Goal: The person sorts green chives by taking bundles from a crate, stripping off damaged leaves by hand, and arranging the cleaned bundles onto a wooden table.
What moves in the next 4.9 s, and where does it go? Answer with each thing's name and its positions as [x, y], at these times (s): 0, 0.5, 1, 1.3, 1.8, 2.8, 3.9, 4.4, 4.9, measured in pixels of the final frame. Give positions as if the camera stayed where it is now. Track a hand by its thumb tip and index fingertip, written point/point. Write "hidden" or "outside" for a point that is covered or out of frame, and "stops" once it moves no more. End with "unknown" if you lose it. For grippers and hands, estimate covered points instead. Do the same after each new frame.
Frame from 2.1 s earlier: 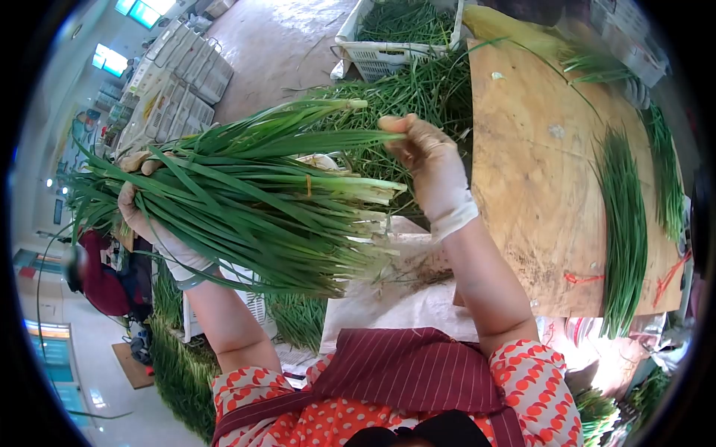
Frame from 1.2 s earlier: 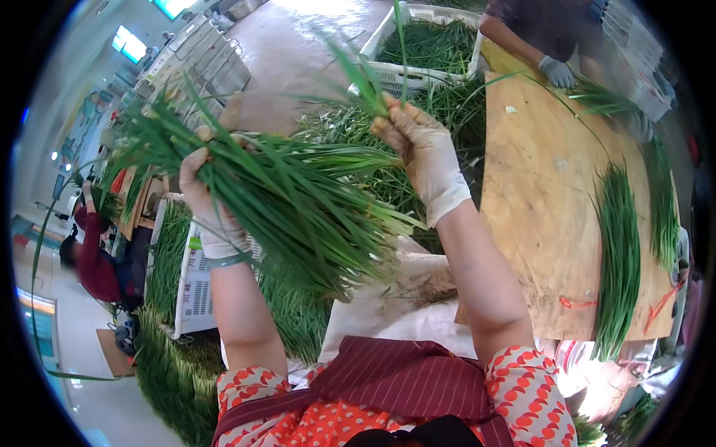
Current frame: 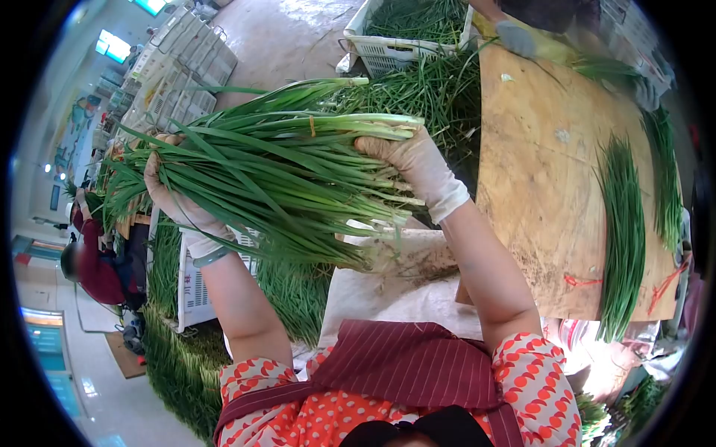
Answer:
bunch of green chives: [263, 170] [263, 178] [250, 178] [238, 181] [246, 188] [236, 200] [243, 205] stops
left hand: [155, 161]/[162, 141] [154, 172]/[158, 147] [150, 194]/[149, 171] [143, 208]/[141, 185] [157, 193]/[161, 166] [149, 215]/[149, 190] [159, 220]/[157, 196] [159, 216]/[160, 192] [161, 212]/[165, 185]
right hand: [359, 148]/[351, 124] [363, 138]/[357, 126] [450, 101]/[441, 95] [385, 112]/[394, 84] [341, 102]/[330, 111] [407, 103]/[397, 93] [371, 123]/[365, 111] [342, 130]/[334, 129] [314, 140]/[298, 117]

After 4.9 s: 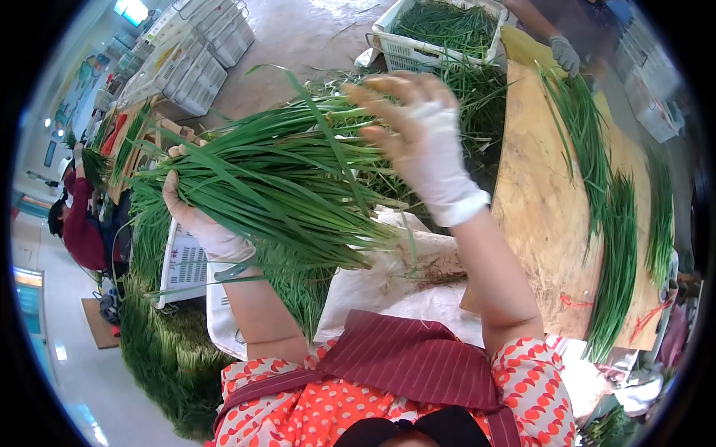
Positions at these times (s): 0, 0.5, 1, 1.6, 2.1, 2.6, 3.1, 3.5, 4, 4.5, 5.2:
bunch of green chives: [266, 184] [280, 190] [280, 187] [260, 195] [266, 197] [273, 198] [269, 201] [265, 199] stops
left hand: [173, 176]/[183, 147] [187, 173]/[193, 140] [183, 184]/[191, 156] [173, 207]/[171, 188] [176, 195]/[183, 167] [183, 192]/[195, 165] [179, 196]/[189, 170] [178, 197]/[181, 183] [177, 188]/[181, 172] [173, 190]/[177, 170] [169, 193]/[173, 179]
right hand: [367, 127]/[357, 99] [318, 69]/[326, 54] [373, 163]/[365, 165] [456, 128]/[457, 107] [372, 119]/[364, 121] [370, 123]/[360, 124] [406, 161]/[403, 179] [515, 129]/[503, 136] [361, 157]/[352, 137] [364, 159]/[366, 150] [375, 162]/[375, 161]

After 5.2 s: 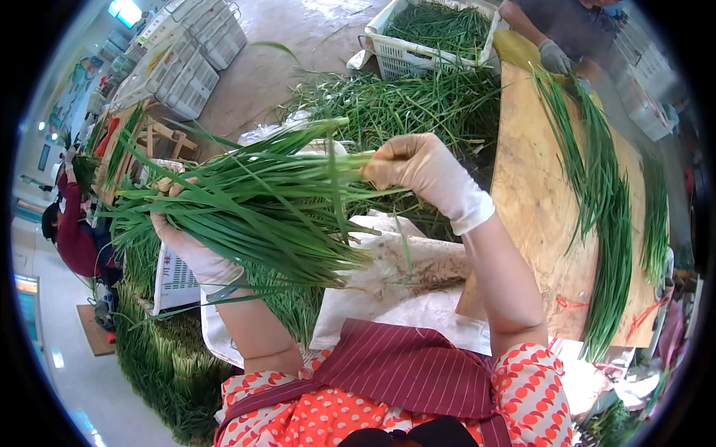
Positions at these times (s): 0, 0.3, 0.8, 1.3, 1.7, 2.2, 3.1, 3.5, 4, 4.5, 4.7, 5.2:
bunch of green chives: [252, 207] [244, 211] [247, 210] [252, 206] [255, 207] [256, 208] [272, 208] [274, 209] [273, 209] [268, 211] [263, 214] [249, 223]
left hand: [159, 203]/[163, 189] [150, 209]/[155, 200] [155, 207]/[162, 192] [156, 210]/[162, 200] [156, 218]/[160, 204] [157, 213]/[161, 200] [171, 216]/[176, 194] [177, 208]/[188, 187] [173, 216]/[184, 196] [169, 214]/[181, 193] [166, 218]/[175, 200] [159, 241]/[160, 229]
right hand: [368, 169]/[368, 168] [451, 137]/[446, 134] [350, 180]/[346, 179] [370, 141]/[355, 144] [405, 164]/[390, 142] [361, 180]/[360, 166] [360, 176]/[355, 162] [366, 180]/[368, 170] [432, 148]/[426, 150] [378, 154]/[367, 154] [436, 122]/[420, 124] [616, 129]/[610, 115]

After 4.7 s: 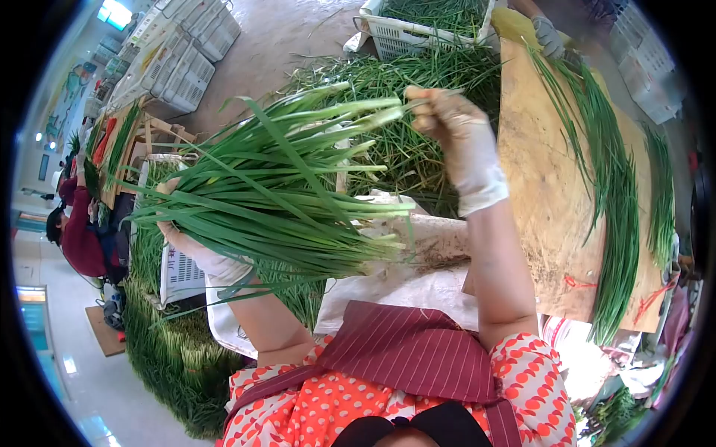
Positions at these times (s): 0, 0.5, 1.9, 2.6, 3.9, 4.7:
bunch of green chives: [260, 196] [246, 206] [244, 223] [245, 217] [245, 215] [248, 210]
left hand: [162, 206]/[170, 187] [157, 231]/[157, 218] [141, 256]/[146, 240] [157, 256]/[152, 232] [151, 252]/[148, 231] [152, 246]/[146, 227]
right hand: [433, 93]/[418, 95] [620, 104]/[613, 89] [320, 125]/[313, 122] [409, 66]/[401, 67] [335, 141]/[323, 128] [359, 110]/[351, 99]

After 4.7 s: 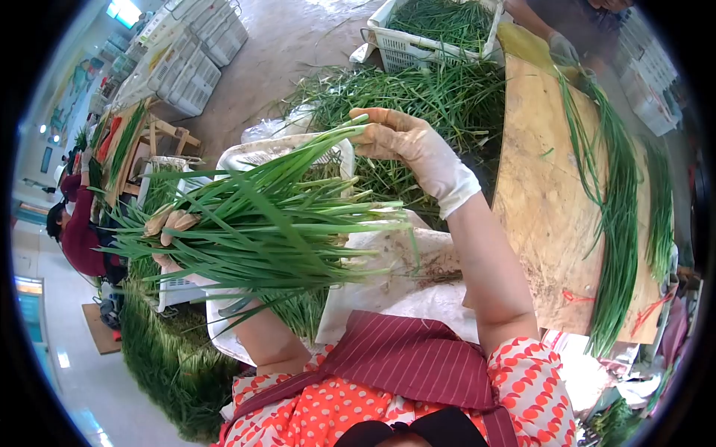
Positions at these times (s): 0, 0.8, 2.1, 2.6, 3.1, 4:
bunch of green chives: [255, 221] [255, 213] [266, 199] [260, 203] [265, 177] [271, 155]
left hand: [158, 253]/[152, 233] [139, 212]/[141, 198] [145, 198]/[150, 181] [143, 203]/[142, 189] [156, 168]/[167, 148] [168, 146]/[178, 122]
right hand: [368, 128]/[360, 115] [453, 93]/[429, 102] [352, 108]/[343, 101] [445, 146]/[453, 116] [440, 134]/[406, 124] [413, 175]/[368, 175]

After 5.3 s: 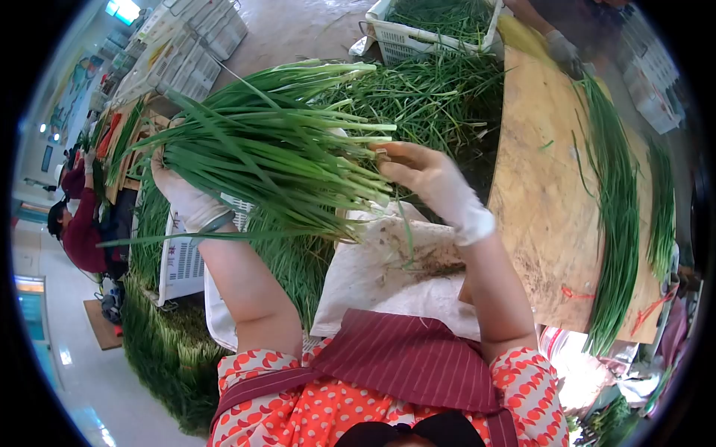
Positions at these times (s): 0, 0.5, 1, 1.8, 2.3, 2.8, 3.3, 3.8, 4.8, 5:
bunch of green chives: [257, 148] [266, 159] [262, 165] [252, 164] [247, 166] [251, 170] [240, 176] [246, 166] stops
left hand: [177, 139]/[172, 131] [163, 148]/[175, 126] [156, 170]/[164, 156] [152, 175]/[159, 152] [144, 187]/[148, 173] [149, 180]/[154, 162] [145, 190]/[146, 172] [149, 187]/[152, 168] [157, 184]/[161, 168] [154, 182]/[157, 167]
right hand: [386, 164]/[378, 152] [379, 118]/[374, 133] [431, 167]/[416, 170] [350, 155]/[345, 155] [447, 128]/[439, 124] [317, 150]/[311, 149] [484, 110]/[483, 106] [343, 154]/[343, 147] [463, 126]/[448, 131] [480, 124]/[483, 121]

